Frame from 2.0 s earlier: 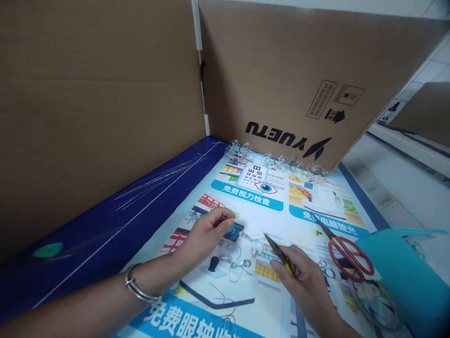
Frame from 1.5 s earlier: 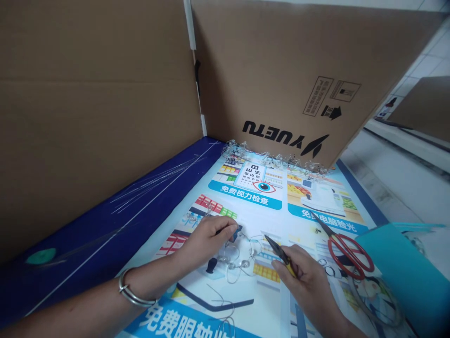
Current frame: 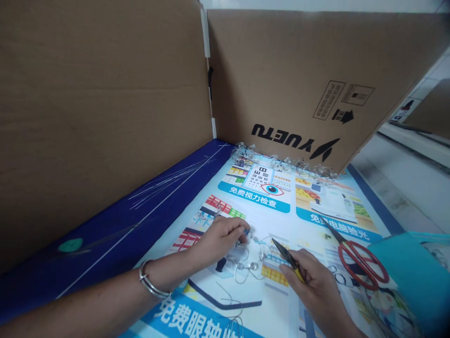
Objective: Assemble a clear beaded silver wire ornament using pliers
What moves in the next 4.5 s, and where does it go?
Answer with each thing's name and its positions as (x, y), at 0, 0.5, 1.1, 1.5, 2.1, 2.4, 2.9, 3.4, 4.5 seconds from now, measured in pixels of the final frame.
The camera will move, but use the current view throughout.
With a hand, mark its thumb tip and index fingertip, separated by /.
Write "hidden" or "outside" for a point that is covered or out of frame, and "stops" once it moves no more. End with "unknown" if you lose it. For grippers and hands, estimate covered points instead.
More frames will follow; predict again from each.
yellow-handled needle-nose pliers: (289, 258) (289, 258) (289, 258) (289, 261) (277, 266) (277, 268) (294, 260) (292, 263) (291, 263)
clear beaded silver wire ornament: (246, 255) (246, 254) (247, 254) (248, 256) (252, 264) (257, 267) (248, 256) (250, 259) (250, 263)
left hand: (244, 228)/(250, 233) (245, 233)/(253, 235) (246, 235)/(253, 235) (249, 236)/(254, 232) (257, 253)/(260, 263) (259, 261)/(255, 276) (243, 224)/(242, 234) (247, 241)/(248, 243) (246, 250)/(255, 240)
right hand: (284, 266)/(284, 259) (284, 266)/(284, 260) (285, 264)/(283, 262) (283, 267)/(283, 267) (274, 275)/(273, 268) (273, 277)/(274, 278) (287, 268)/(282, 264) (286, 270)/(282, 266) (284, 271)/(280, 265)

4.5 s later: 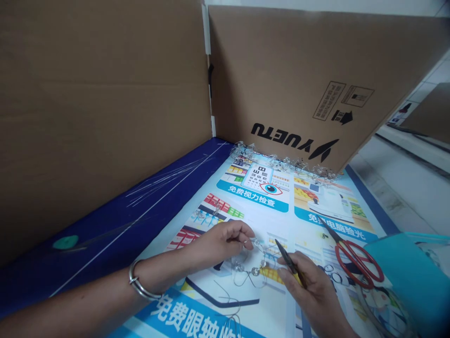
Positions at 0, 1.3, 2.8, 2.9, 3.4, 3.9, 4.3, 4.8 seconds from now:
left hand: (245, 248)/(253, 239) (248, 239)/(253, 240) (243, 240)/(245, 243) (243, 239)/(245, 243) (241, 231)/(244, 235) (249, 249)/(258, 241) (242, 242)/(247, 247) (244, 249)/(261, 240)
right hand: (282, 269)/(278, 264) (281, 271)/(278, 267) (279, 272)/(277, 269) (279, 270)/(277, 269) (280, 271)/(277, 271) (281, 271)/(278, 269) (283, 270)/(281, 271) (282, 270)/(281, 273)

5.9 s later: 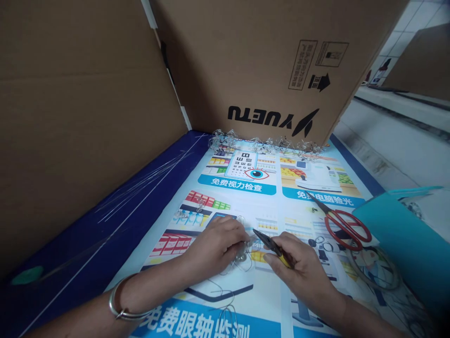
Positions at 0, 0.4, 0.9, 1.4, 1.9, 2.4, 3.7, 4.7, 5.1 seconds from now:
clear beaded silver wire ornament: (239, 252) (238, 254) (237, 252) (236, 253) (233, 254) (232, 255) (234, 258) (232, 260) (232, 261)
left hand: (240, 243)/(250, 244) (239, 244)/(249, 244) (226, 226)/(233, 223) (221, 227)/(222, 232) (216, 236)/(220, 238) (217, 244)/(221, 242) (225, 246)/(224, 239) (218, 232)/(217, 236) (219, 235)/(216, 237)

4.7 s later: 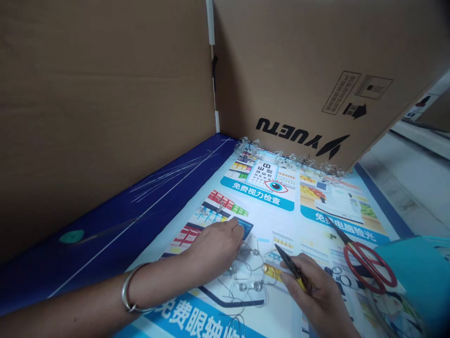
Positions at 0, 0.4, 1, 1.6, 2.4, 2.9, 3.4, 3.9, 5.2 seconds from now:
left hand: (238, 238)/(236, 242) (240, 241)/(235, 242) (235, 239)/(235, 244) (236, 240)/(235, 244) (241, 243)/(245, 244) stops

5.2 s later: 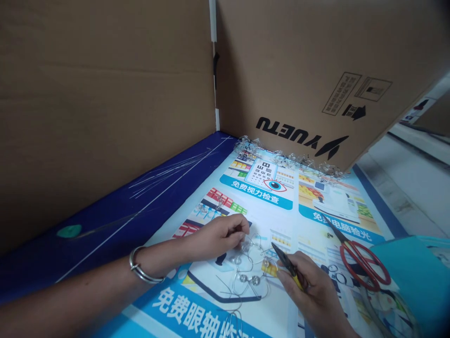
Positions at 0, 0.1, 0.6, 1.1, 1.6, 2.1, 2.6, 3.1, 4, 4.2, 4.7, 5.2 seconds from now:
left hand: (242, 235)/(245, 238) (241, 235)/(246, 238) (241, 235)/(245, 238) (242, 235)/(245, 237) (241, 234)/(246, 237) (241, 234)/(246, 237) (242, 234)/(246, 237) (243, 233)/(246, 235) (239, 232)/(245, 236) (239, 234)/(247, 237) (234, 242)/(240, 245) (243, 257)/(245, 266)

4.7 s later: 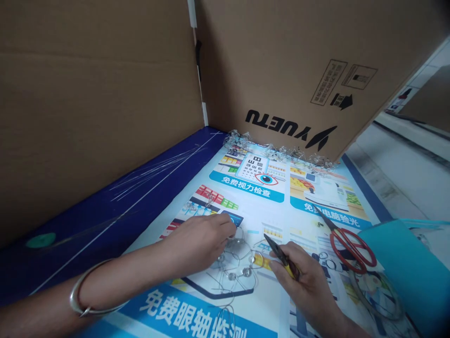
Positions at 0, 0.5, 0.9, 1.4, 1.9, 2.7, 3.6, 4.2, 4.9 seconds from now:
left hand: (223, 238)/(230, 240) (233, 253)/(235, 261) (228, 252)/(232, 259) (231, 253)/(231, 256) (229, 247)/(238, 253) (231, 237)/(235, 240) (234, 237)/(236, 239) (236, 257)/(232, 259) (229, 257)/(230, 261)

